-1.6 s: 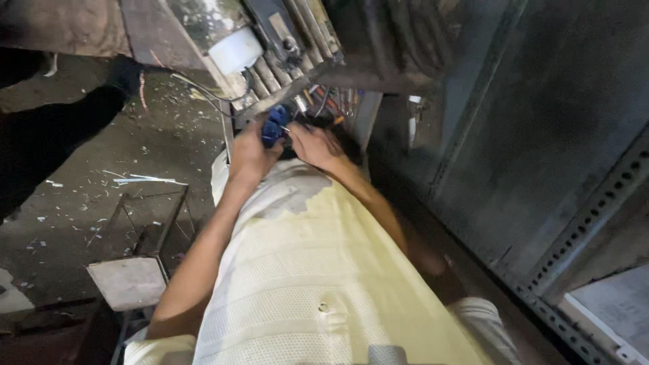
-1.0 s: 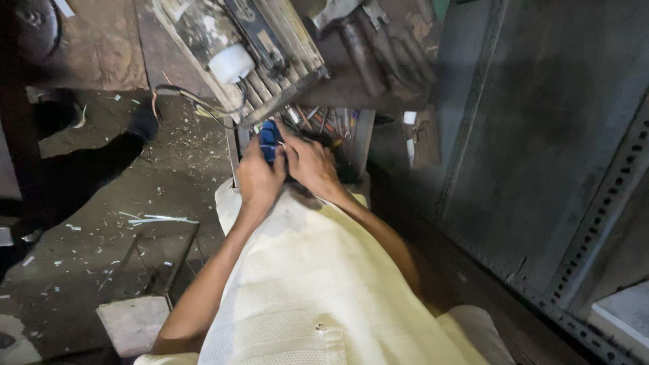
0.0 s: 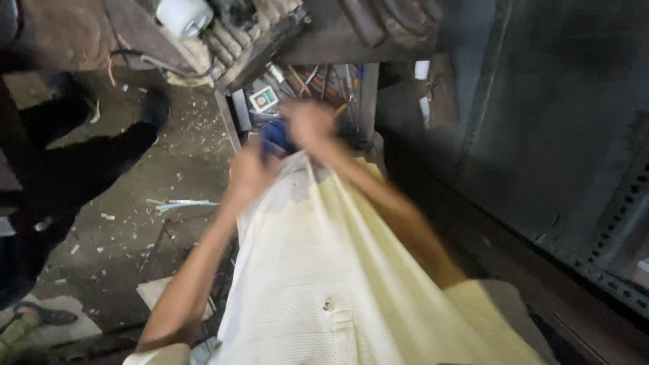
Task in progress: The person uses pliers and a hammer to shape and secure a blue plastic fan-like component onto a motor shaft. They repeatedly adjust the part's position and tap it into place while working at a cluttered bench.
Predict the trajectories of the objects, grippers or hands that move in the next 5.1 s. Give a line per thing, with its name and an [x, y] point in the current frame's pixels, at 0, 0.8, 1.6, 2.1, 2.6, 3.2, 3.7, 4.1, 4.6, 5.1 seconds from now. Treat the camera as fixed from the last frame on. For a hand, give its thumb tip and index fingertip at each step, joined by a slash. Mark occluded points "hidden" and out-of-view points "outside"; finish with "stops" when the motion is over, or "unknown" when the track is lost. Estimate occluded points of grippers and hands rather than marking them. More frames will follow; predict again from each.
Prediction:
blue plastic fan: [275, 138] [292, 132] [245, 163] [264, 112] [213, 196] [242, 171] [240, 160] [224, 168] [190, 270] outside
left hand: [283, 155]/[272, 132] [292, 146]/[281, 124] [249, 170]/[242, 162] [265, 121]/[265, 104] [211, 196]/[212, 195] [242, 171]/[245, 171] [240, 161]/[242, 159] [227, 173]/[226, 168] [200, 273]/[189, 271] outside
right hand: [293, 114]/[289, 109] [324, 107]/[316, 94] outside [289, 159]/[279, 154] [230, 184]/[228, 181] [222, 103]/[219, 100] [217, 101]/[215, 98] [219, 100]/[216, 95] [186, 210]/[185, 209] [150, 273]/[151, 278]

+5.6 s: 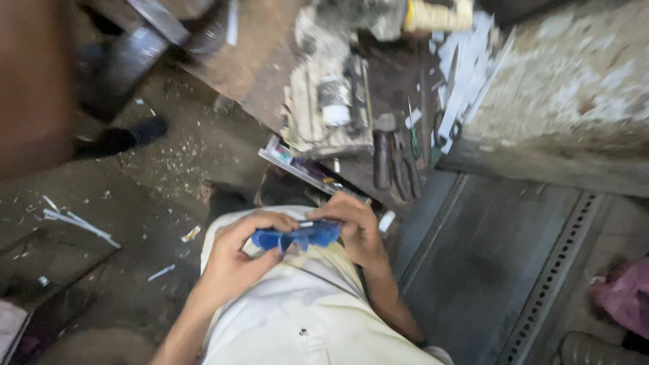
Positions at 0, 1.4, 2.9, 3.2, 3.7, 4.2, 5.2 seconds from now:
blue plastic fan: [296, 236] [375, 205] [339, 181] [339, 189] [344, 193] [344, 201] [344, 198]
left hand: [280, 249]/[283, 227] [332, 171]/[344, 186] [328, 190]/[323, 174] [322, 193]/[324, 175] [326, 199]/[325, 178] [320, 203]/[325, 183] [319, 203]/[324, 184]
right hand: [347, 232]/[315, 211] [373, 206]/[382, 199] [340, 188]/[350, 174] [342, 191]/[354, 177] [349, 192]/[358, 187] [349, 201]/[365, 201] [357, 192]/[364, 188]

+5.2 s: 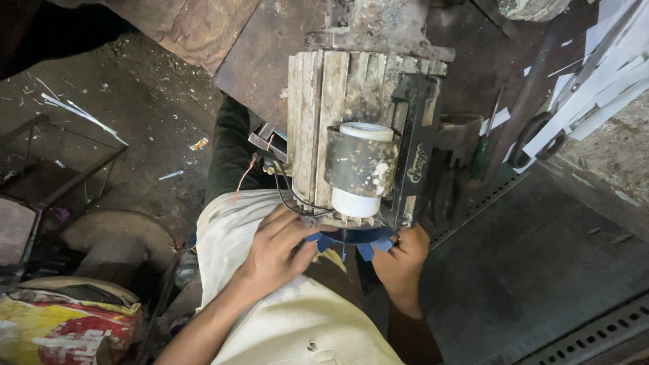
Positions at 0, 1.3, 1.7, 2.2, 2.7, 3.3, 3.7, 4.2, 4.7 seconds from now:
left hand: [314, 241]/[324, 225] [312, 238]/[317, 226] [312, 235]/[317, 223] [312, 232]/[318, 219] [312, 231]/[313, 218] [314, 254]/[296, 213] [318, 240]/[274, 167] [316, 228]/[294, 167] [316, 228]/[294, 169]
right hand: [373, 224]/[383, 223] [369, 225]/[407, 192] [376, 223]/[419, 184] [355, 220]/[418, 178] [357, 221]/[415, 183] [371, 220]/[413, 191] [375, 225]/[400, 207] [375, 219]/[403, 203] [374, 217]/[399, 206]

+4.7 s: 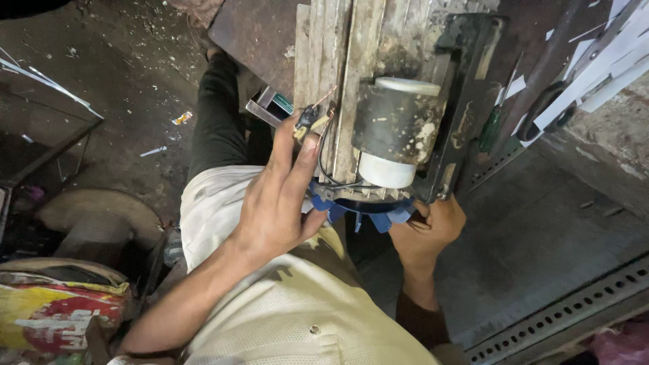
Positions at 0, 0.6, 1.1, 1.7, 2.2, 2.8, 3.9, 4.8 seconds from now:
blue plastic fan: [362, 208] [361, 211] [365, 215] [373, 216] [373, 215] [371, 212] [363, 192] [363, 195]
left hand: [324, 203]/[309, 137] [323, 201]/[311, 137] [327, 205]/[312, 144] [345, 222]/[320, 205] [334, 211]/[316, 200] [331, 206]/[311, 195] [344, 193]/[336, 157] [349, 193]/[332, 166]
right hand: [385, 192]/[413, 181] [394, 192]/[412, 197] [392, 188]/[409, 193] [378, 208]/[428, 204] [374, 207]/[430, 199] [386, 203]/[426, 201] [415, 193]/[393, 187] [412, 195]/[382, 184]

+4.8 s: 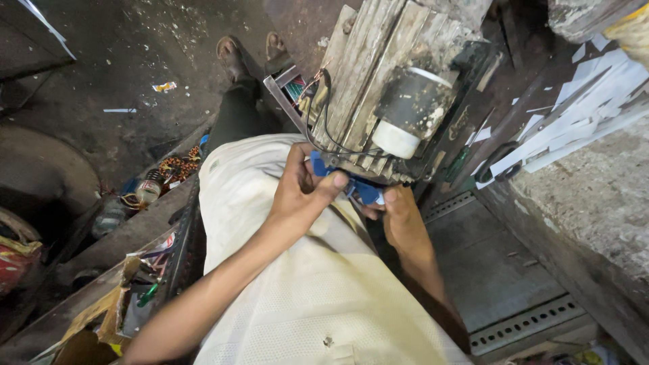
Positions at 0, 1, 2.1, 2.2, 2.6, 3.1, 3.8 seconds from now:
green-handled screwdriver: [459, 160] hidden [466, 165] [475, 162] [412, 207] [406, 193] [405, 193]
right hand: [393, 192]/[366, 182] [463, 169]/[451, 129] [457, 162]/[474, 151] [469, 169]/[484, 153] [435, 228]/[426, 207] [402, 201]/[416, 189] [404, 204]/[436, 209]

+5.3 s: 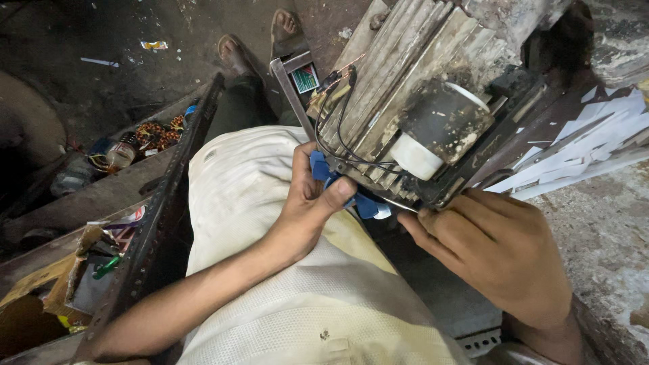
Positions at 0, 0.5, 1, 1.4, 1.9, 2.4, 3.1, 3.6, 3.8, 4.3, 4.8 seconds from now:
blue plastic fan: [351, 191] [351, 190] [349, 190] [349, 190] [352, 186] [352, 186] [354, 186] [352, 187] [352, 187] [342, 185] [336, 182]
green-handled screwdriver: [408, 208] [409, 208] [409, 207] [409, 207] [494, 195] [473, 180] [448, 193] [448, 193] [448, 193] hidden hidden
small metal pin: hidden hidden hidden hidden hidden [470, 107] [466, 166] [462, 221] [460, 248] [365, 218] [359, 213]
left hand: [345, 185]/[334, 146] [345, 184]/[336, 143] [345, 184]/[333, 142] [347, 182]/[333, 143] [331, 199]/[311, 137] [340, 192]/[312, 145] [346, 197]/[312, 144] [318, 190]/[303, 144] [312, 178]/[302, 148] [304, 195]/[297, 169] [297, 206]/[293, 180]
right hand: [410, 223]/[438, 227] [407, 227]/[442, 225] [410, 228]/[449, 227] [406, 227]/[442, 222] [490, 196]/[505, 189] [467, 176]/[475, 177] [479, 129]/[483, 116] [506, 146]/[516, 142] [464, 250]/[473, 257] [359, 225]/[366, 226] [351, 219]/[354, 224]

